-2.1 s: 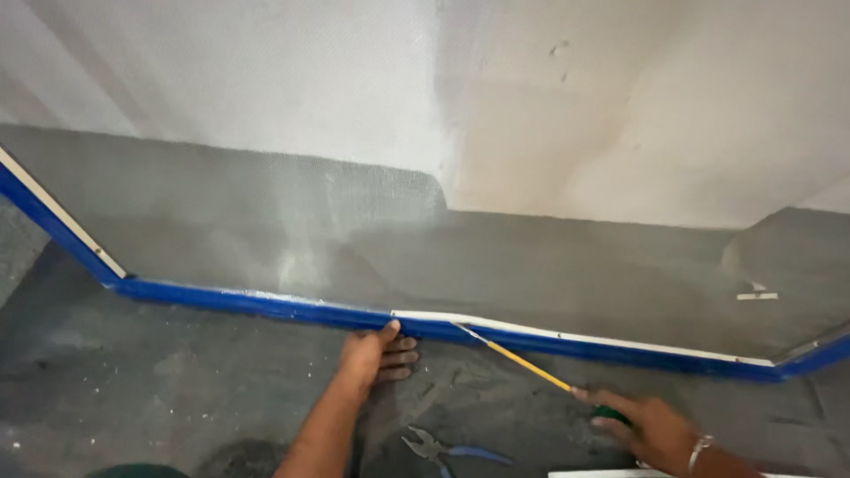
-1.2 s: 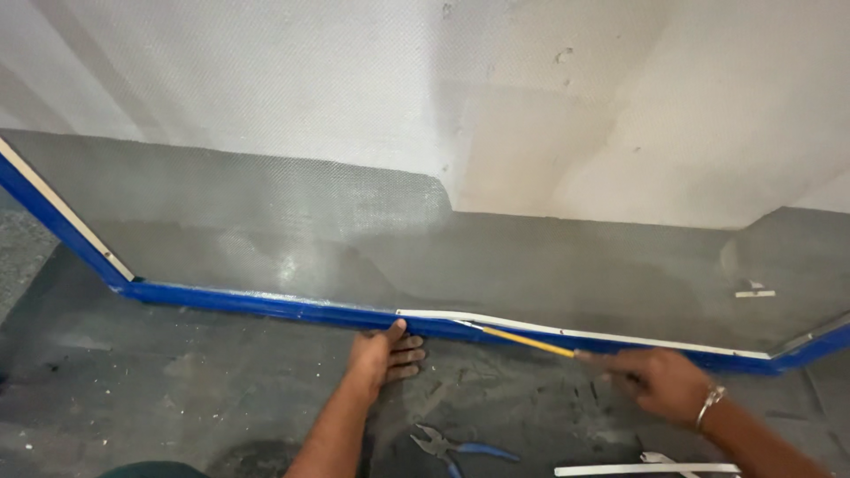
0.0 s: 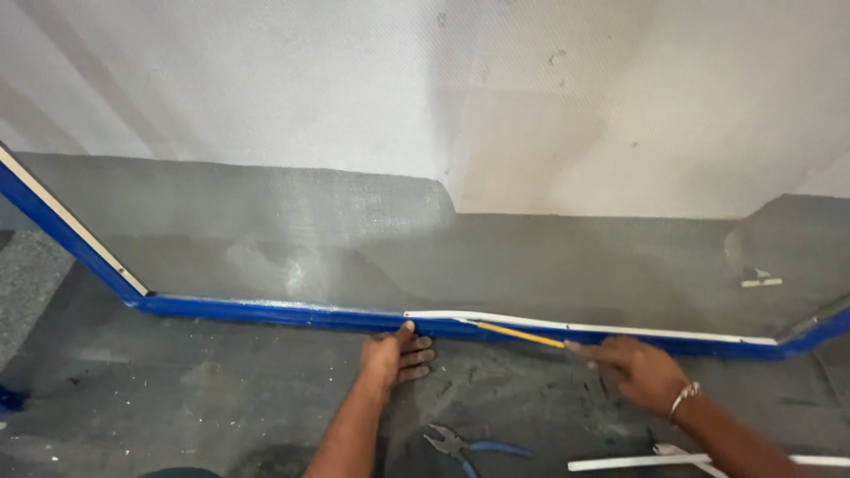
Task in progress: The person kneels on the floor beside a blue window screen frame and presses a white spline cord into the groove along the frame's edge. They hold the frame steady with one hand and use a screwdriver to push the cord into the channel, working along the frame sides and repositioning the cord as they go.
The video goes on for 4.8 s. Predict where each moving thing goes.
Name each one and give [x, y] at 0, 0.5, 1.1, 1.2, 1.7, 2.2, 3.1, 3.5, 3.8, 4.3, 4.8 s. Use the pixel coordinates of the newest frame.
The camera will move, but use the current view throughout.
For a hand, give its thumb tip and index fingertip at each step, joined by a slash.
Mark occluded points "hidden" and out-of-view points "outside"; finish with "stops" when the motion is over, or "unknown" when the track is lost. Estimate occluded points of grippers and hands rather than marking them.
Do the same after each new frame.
green-handled screwdriver with yellow shaft: [545, 341] [543, 349] [545, 341] [546, 342] [547, 337] [556, 320] [550, 336] [550, 327] [551, 331] [541, 330] [540, 326]
left hand: [410, 325]/[416, 331] [414, 327]/[420, 334] [421, 329]/[424, 333] [421, 330]/[424, 335] [424, 324]/[430, 333] [431, 323]/[438, 329] [430, 325]/[436, 334] [428, 321]/[434, 328] [429, 323]/[437, 336] [428, 330]/[433, 337] [427, 329]/[431, 335]
right hand: [594, 366]/[566, 340] [595, 385]/[560, 349] [605, 372]/[564, 335] [610, 376]/[568, 339] [618, 358]/[559, 331] [618, 345]/[576, 317] [615, 358]/[570, 329] [624, 348]/[569, 319] [603, 359]/[572, 323] [586, 350]/[561, 329] [591, 350]/[555, 319]

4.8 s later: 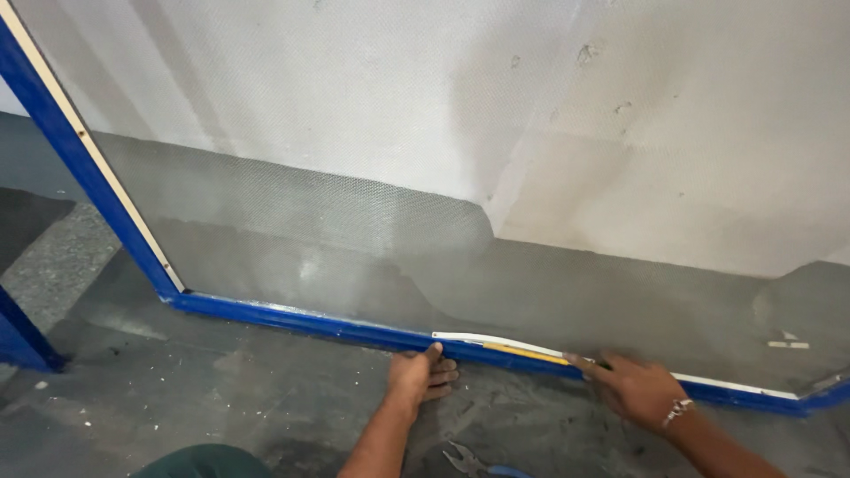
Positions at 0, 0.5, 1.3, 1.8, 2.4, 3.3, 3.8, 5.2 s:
green-handled screwdriver with yellow shaft: [551, 358] [548, 369] [606, 411] [820, 429] outside [831, 400] [828, 400] [635, 408]
white spline strip: [509, 343] [509, 343] [509, 343] [509, 343] [505, 344] [427, 311] [519, 297] outside
left hand: [439, 346]/[442, 353] [440, 347]/[443, 353] [444, 349]/[447, 358] [463, 345]/[469, 352] [436, 335]/[440, 335] [389, 306]/[381, 296] [488, 266]/[468, 226] [525, 443]/[513, 398]
right hand: [601, 389]/[567, 353] [588, 390]/[578, 377] [656, 451]/[654, 434] [720, 407]/[709, 399] [831, 404]/outside [748, 404]/[761, 382] [745, 403]/[763, 382] [619, 398]/[597, 384]

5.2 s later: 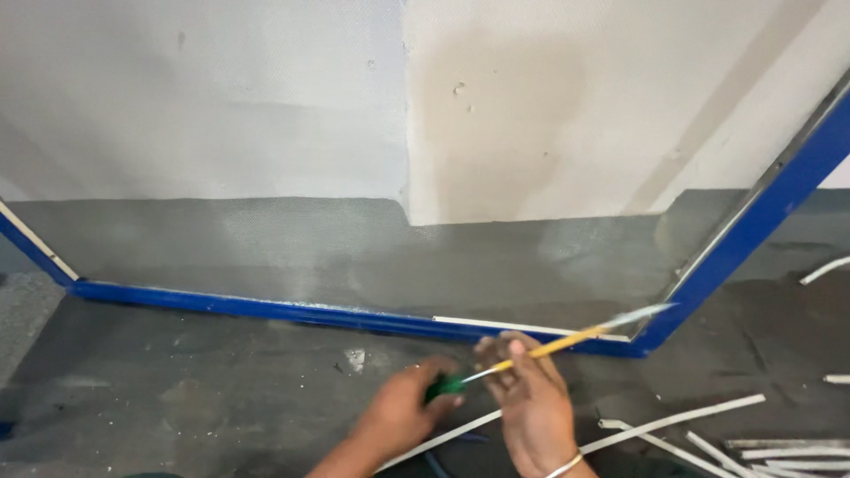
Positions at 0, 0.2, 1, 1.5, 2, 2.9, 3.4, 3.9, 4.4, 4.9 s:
green-handled screwdriver with yellow shaft: [545, 351] [454, 358] [303, 345] [374, 327] [495, 293] [538, 278] [535, 260] [540, 259] [539, 260] [538, 268]
blue-handled pliers: [436, 455] [436, 455] [430, 451] [562, 377] [600, 309] [634, 279] [747, 176] [733, 187] [618, 321] [621, 407]
left hand: [458, 404]/[446, 368] [381, 382]/[376, 358] [231, 297]/[251, 307] [342, 289]/[335, 298] [502, 246]/[492, 260] [566, 282]/[561, 267] [561, 263]/[557, 251] [563, 262]/[560, 249] [562, 263]/[558, 254] [558, 273]/[554, 260]
right hand: [525, 344]/[509, 337] [514, 339]/[497, 333] outside/[447, 430] [556, 387]/[562, 361] [595, 340]/[599, 322] [670, 292]/[661, 246] [712, 205]/[714, 160] [667, 207]/[680, 174] [624, 339]/[623, 314] [561, 213]/[546, 210]

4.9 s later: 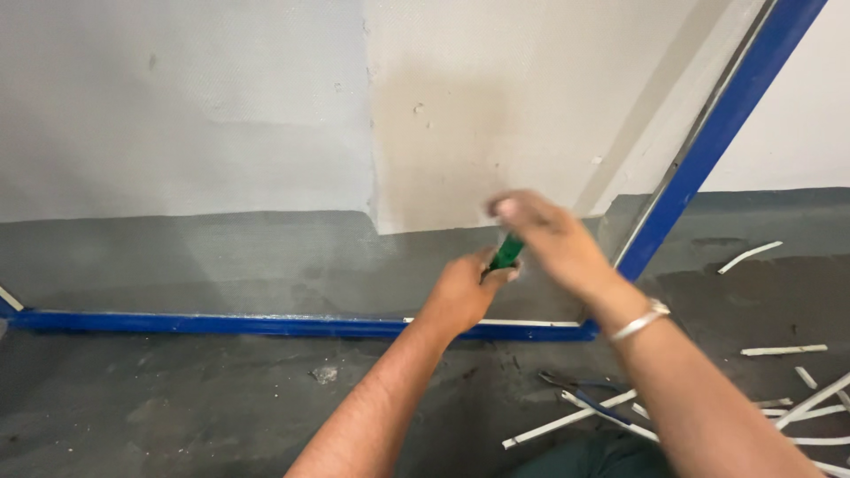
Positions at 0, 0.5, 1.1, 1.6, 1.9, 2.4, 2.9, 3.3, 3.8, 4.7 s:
green-handled screwdriver with yellow shaft: [494, 268] [489, 331] [519, 389] [533, 358] [544, 377] [557, 363] [539, 345] [563, 356] [551, 378] [543, 377]
left hand: [511, 271]/[508, 260] [426, 332]/[422, 296] [398, 337]/[391, 311] [397, 336]/[394, 320] [396, 339]/[394, 317] [396, 337]/[393, 322] [394, 347]/[395, 334] [394, 347]/[395, 333] [393, 349]/[395, 334] [388, 351]/[391, 336]
right hand: [508, 216]/[497, 216] [498, 339]/[489, 328] [540, 435]/[534, 401] [574, 401]/[566, 368] [587, 422]/[575, 390] [606, 399]/[586, 362] [586, 366]/[560, 342] [614, 379]/[590, 359] [598, 412]/[577, 381] [599, 414]/[567, 374]

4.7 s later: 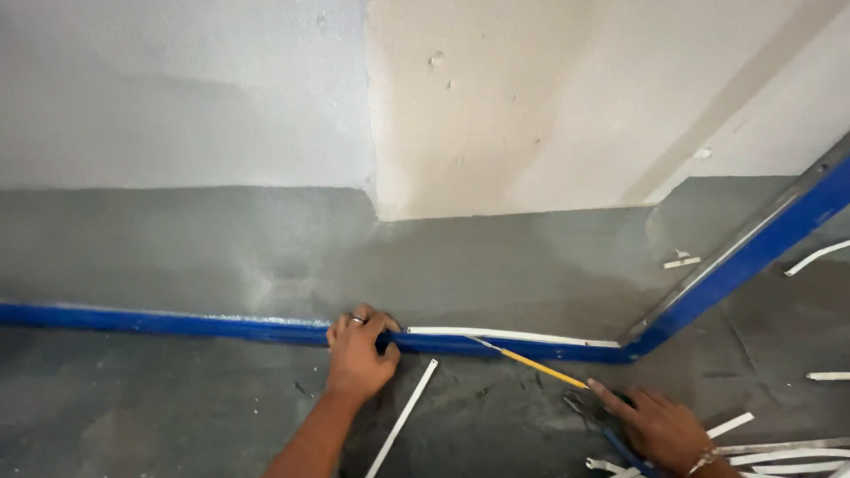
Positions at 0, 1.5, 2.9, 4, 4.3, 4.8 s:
green-handled screwdriver with yellow shaft: [564, 378] [511, 377] [706, 306] [701, 338] [741, 335] [596, 316]
white spline strip: [497, 333] [497, 333] [663, 302] [551, 342] [513, 402] [513, 402]
left hand: [389, 350]/[394, 333] [389, 352]/[390, 331] [543, 247]/[539, 223] [445, 332]/[461, 320] [422, 383]/[415, 383] [487, 380]/[478, 361]
right hand: [626, 425]/[593, 379] [573, 405]/[540, 371] [626, 325]/[642, 303] [623, 323]/[634, 312] [664, 315]/[659, 317] [564, 323]/[549, 311]

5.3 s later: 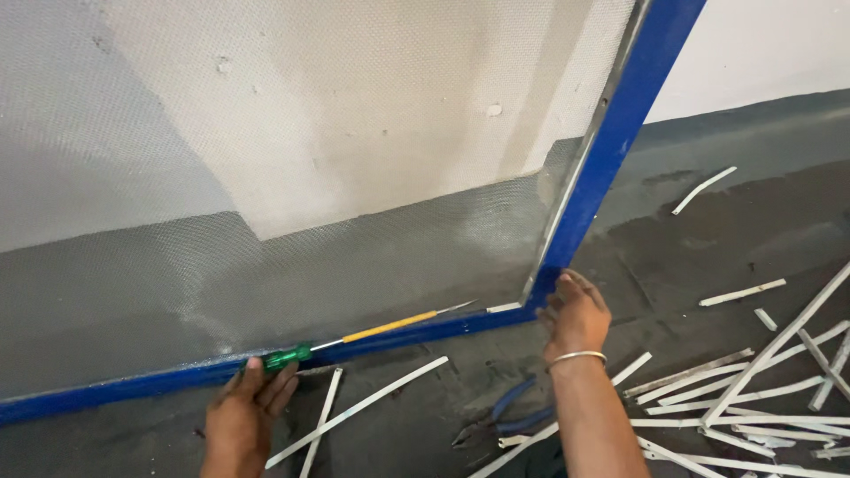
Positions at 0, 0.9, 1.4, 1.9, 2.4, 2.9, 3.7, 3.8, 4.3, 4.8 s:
green-handled screwdriver with yellow shaft: [359, 336] [381, 330] [385, 327] [391, 326] [385, 316] [394, 321] [408, 322] [408, 321] [467, 273] [403, 313]
left hand: [254, 359]/[264, 363] [282, 345]/[287, 357] [292, 334]/[298, 346] [302, 329]/[287, 364] [303, 311]/[287, 348] [312, 314]/[294, 353] [323, 322]/[313, 350] [326, 321]/[318, 350] [447, 242]/[413, 267] [315, 315]/[317, 334]
right hand: [566, 279]/[563, 271] [554, 273]/[555, 262] [550, 275]/[555, 263] [536, 289]/[558, 266] [543, 289]/[558, 265] [540, 291]/[559, 267] [539, 291]/[557, 265] [537, 290]/[555, 266] [538, 290]/[548, 265] [533, 282]/[544, 263]

